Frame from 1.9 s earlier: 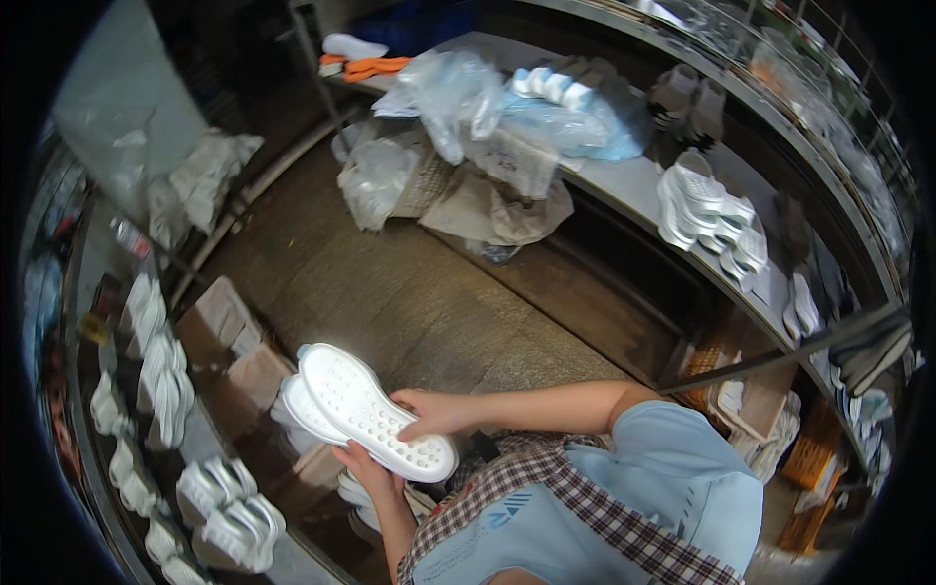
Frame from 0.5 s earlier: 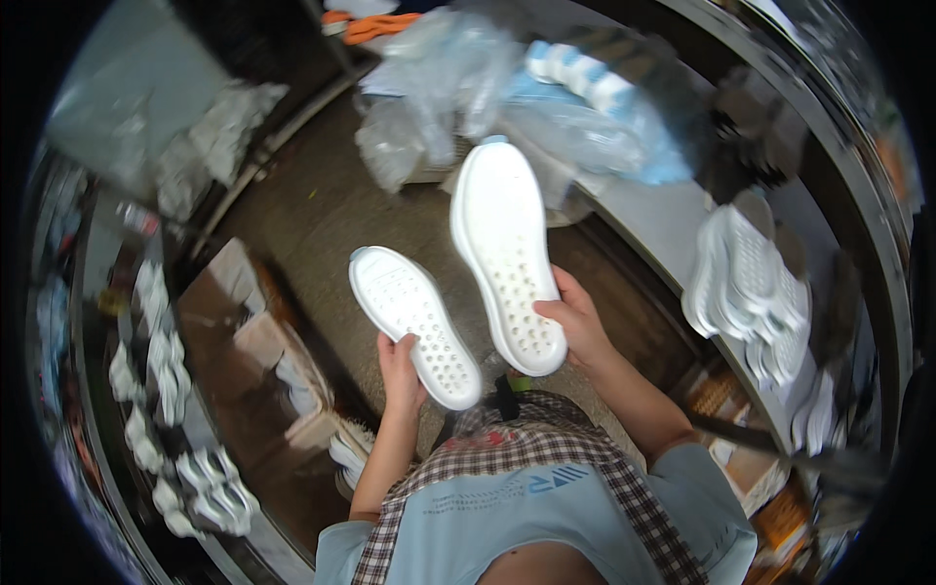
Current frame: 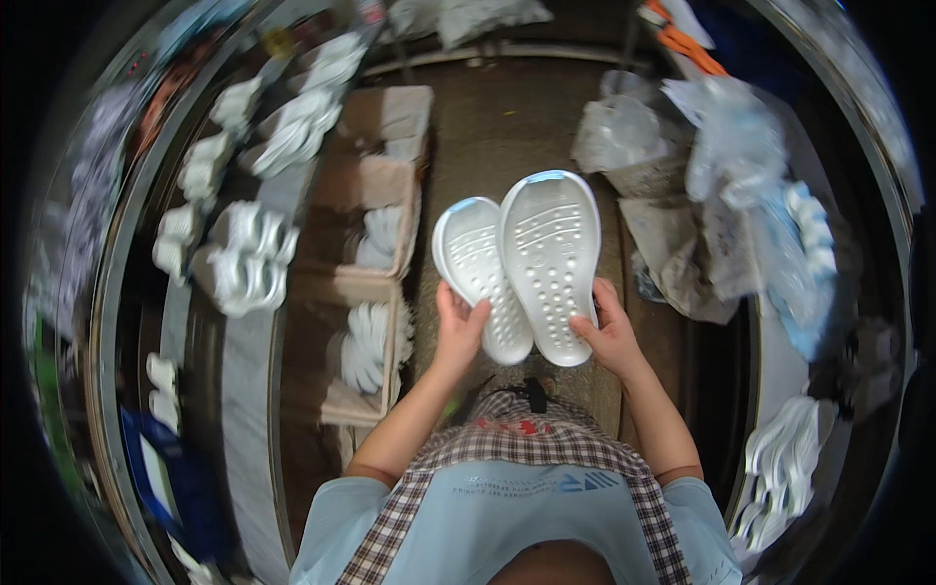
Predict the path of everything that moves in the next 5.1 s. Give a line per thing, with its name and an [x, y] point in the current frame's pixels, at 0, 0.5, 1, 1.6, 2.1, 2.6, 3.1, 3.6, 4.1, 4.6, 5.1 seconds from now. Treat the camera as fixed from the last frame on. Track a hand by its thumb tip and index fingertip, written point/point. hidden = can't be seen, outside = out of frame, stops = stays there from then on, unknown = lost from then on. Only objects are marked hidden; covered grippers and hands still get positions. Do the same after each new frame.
white shoe sole with blue tread: [553, 263] [453, 291] [418, 307] [431, 309] [450, 302] [445, 298] [412, 296] [434, 291] [643, 387] [528, 288] [260, 468]
white shoe sole with blue tread: [477, 275] [329, 334] [291, 352] [313, 347] [331, 341] [320, 350] [259, 374] [378, 342] [674, 341] [470, 301] [209, 477]
left hand: [486, 302]/[455, 270] [383, 337]/[338, 319] [349, 342]/[329, 321] [368, 342]/[340, 316] [374, 347]/[349, 322] [360, 358]/[336, 331] [309, 370]/[283, 357] [372, 308]/[407, 293] [656, 314]/[663, 326] [475, 313]/[475, 275] [234, 475]/[224, 466]
right hand: [574, 320]/[579, 278] [440, 317]/[426, 289] [406, 316]/[390, 289] [420, 316]/[398, 292] [429, 324]/[411, 302] [410, 334]/[402, 302] [409, 337]/[404, 307] [464, 335]/[477, 301] [660, 392]/[690, 355] [587, 351]/[588, 308] [391, 411]/[382, 393]

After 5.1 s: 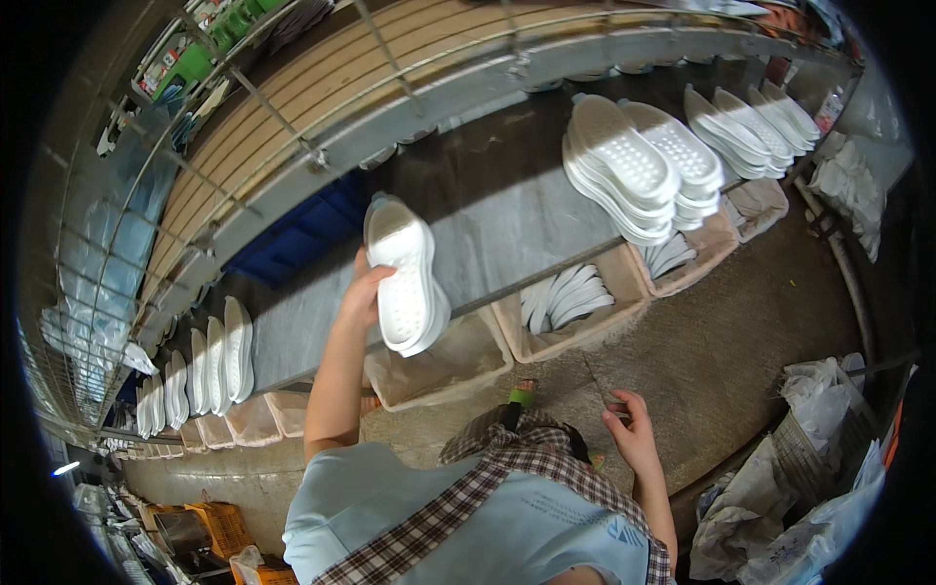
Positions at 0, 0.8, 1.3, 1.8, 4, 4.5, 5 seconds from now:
white shoe sole with blue tread: [430, 300] [402, 313] stops
white shoe sole with blue tread: [402, 273] [386, 294] stops
white shoe sole with lilac tread: [377, 156] hidden hidden [464, 149] [706, 432] [699, 467] [699, 473]
white shoe sole with lilac tread: [417, 137] hidden hidden [469, 176] [677, 451] [682, 476] [680, 485]
left hand: [394, 271]/[385, 247] [402, 214]/[396, 192] [424, 190]/[419, 173] [458, 189]/[449, 162] [701, 451]/[703, 425] [694, 453]/[705, 444] [690, 469]/[700, 454]
right hand: [606, 416]/[614, 395] [576, 401]/[582, 390] [576, 403]/[584, 392] [594, 370]/[598, 352] [670, 465]/[716, 385] [672, 493]/[723, 420] [669, 502]/[723, 432]

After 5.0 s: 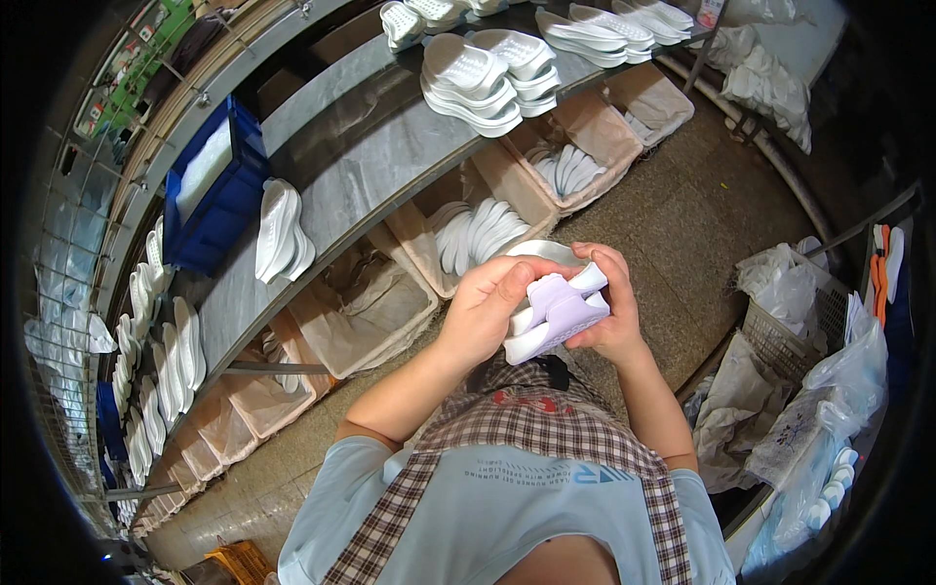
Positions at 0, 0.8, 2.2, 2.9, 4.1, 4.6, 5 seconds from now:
white shoe sole with lilac tread: [548, 281] [530, 323] [555, 336] [536, 349] [535, 303] [518, 305] [505, 297]
white shoe sole with lilac tread: [559, 322] [541, 348] [593, 425] [594, 413] [584, 278] [569, 282] [548, 284]
left hand: [521, 268]/[559, 274] [555, 254]/[557, 242] [557, 351]/[588, 349] [534, 364]/[569, 367] [534, 288]/[531, 252] [524, 281]/[523, 244] [513, 262]/[520, 235]
right hand: [563, 353]/[589, 253] [556, 358]/[555, 296] [620, 279]/[575, 236] [629, 402]/[600, 356] [579, 309]/[601, 265] [568, 310]/[588, 268] [549, 315]/[571, 275]

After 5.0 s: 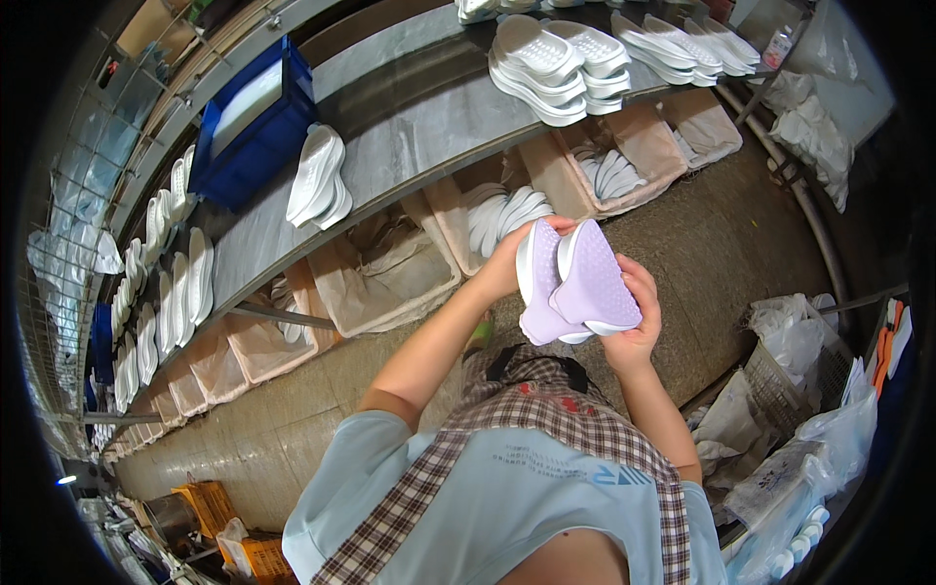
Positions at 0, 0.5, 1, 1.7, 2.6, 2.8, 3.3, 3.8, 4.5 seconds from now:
white shoe sole with blue tread: [333, 197] [333, 197] [333, 197] [333, 197] [333, 197] [333, 197] [333, 197] [342, 211] [397, 210]
white shoe sole with blue tread: [314, 174] [314, 174] [314, 174] [314, 174] [314, 174] [314, 174] [314, 174] [327, 199] [444, 256]
white shoe sole with lilac tread: [541, 285] [540, 280] [556, 271] [560, 265] [387, 177] [381, 156] stops
white shoe sole with lilac tread: [594, 281] [591, 277] [602, 265] [609, 246] [470, 139] [444, 123] [436, 121] stops
left hand: [556, 253]/[567, 228] [553, 252]/[563, 225] [553, 258]/[562, 223] [551, 263]/[546, 227] [381, 175]/[390, 171] [376, 156]/[377, 156] [307, 179]/[282, 165] [319, 221]/[314, 208] [436, 297]/[377, 235]
right hand: [587, 312]/[618, 277] [582, 307]/[614, 273] [590, 306]/[619, 264] [597, 282]/[615, 244] [491, 151]/[500, 138] [469, 128]/[471, 119] [467, 151]/[468, 141] [393, 246]/[386, 224] [450, 247]/[456, 213]

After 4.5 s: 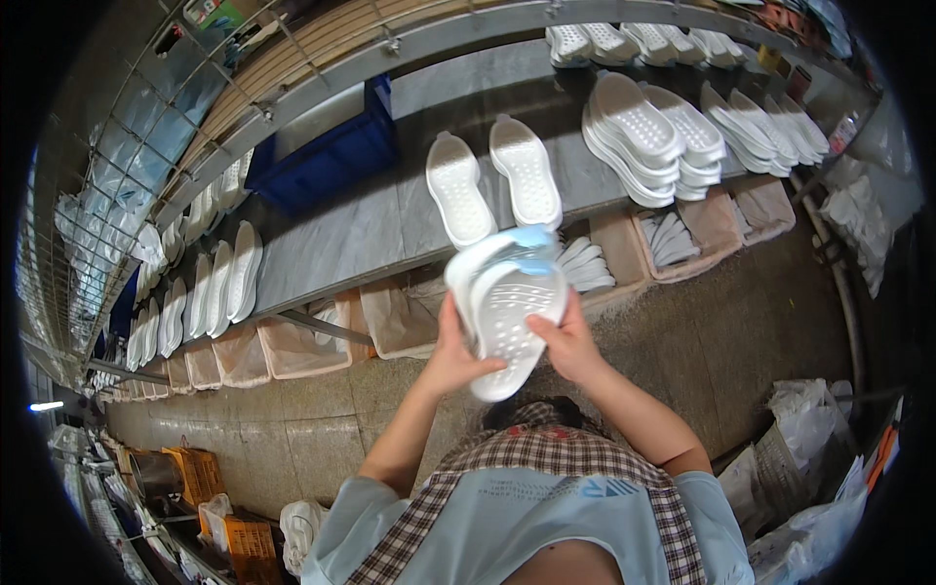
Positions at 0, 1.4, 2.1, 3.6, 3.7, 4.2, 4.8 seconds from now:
white shoe sole with blue tread: [483, 273] [647, 387] [672, 363] [306, 251] [303, 251] [334, 264] [333, 264]
white shoe sole with blue tread: [516, 322] [646, 421] [650, 395] [318, 242] [317, 241] [319, 256] [315, 254]
left hand: [504, 364]/[451, 288] [626, 411]/[638, 341] [631, 401]/[636, 318] [322, 253]/[326, 242] [321, 248]/[322, 239] [328, 253]/[320, 244] [318, 265]/[301, 264]
right hand: [529, 321]/[539, 284] [660, 416]/[680, 404] [677, 405]/[704, 381] [467, 340]/[460, 324] [467, 335]/[459, 319] [458, 326]/[449, 314] [455, 313]/[448, 318]

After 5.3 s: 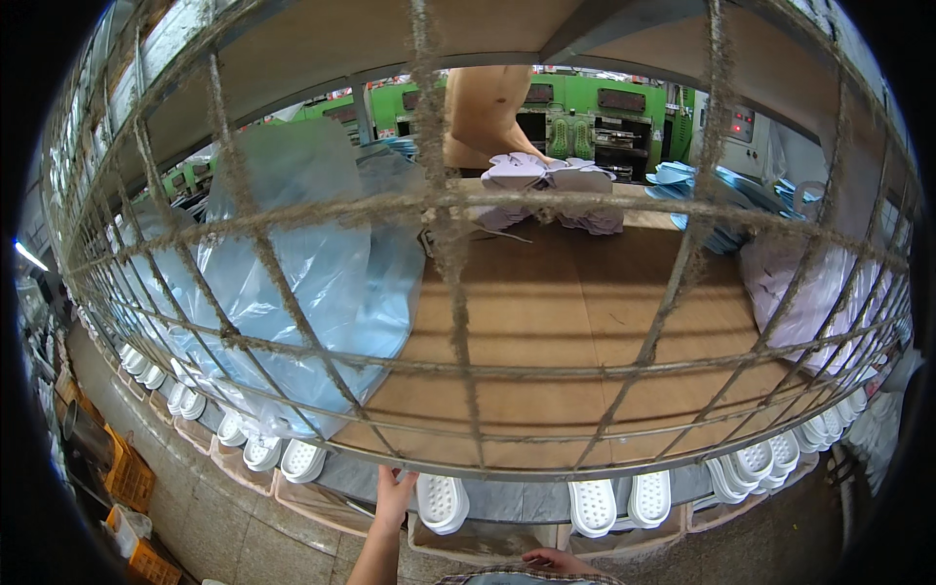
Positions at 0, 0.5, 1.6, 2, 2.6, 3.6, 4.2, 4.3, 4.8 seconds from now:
white shoe sole with blue tread: [453, 507] [453, 507] [453, 507] [453, 507] [453, 507] [453, 507] [436, 488] [435, 489] [441, 524]
white shoe sole with blue tread: [439, 497] [439, 497] [439, 497] [439, 497] [439, 497] [439, 497] [453, 483] [452, 485] [468, 512]
left hand: [416, 472]/[399, 451] [420, 475]/[407, 454] [416, 475]/[404, 455] [403, 483]/[384, 470] [385, 505]/[364, 490] [424, 504]/[407, 486] [467, 507]/[456, 484] [463, 507]/[451, 490] [446, 528]/[430, 508]
right hand: [538, 562]/[522, 555] [531, 568]/[525, 558] [536, 577]/[534, 567] [537, 583]/[535, 571] outside/[519, 576] outside [527, 568]/[532, 546] [523, 544]/[532, 518] [490, 553]/[494, 520]

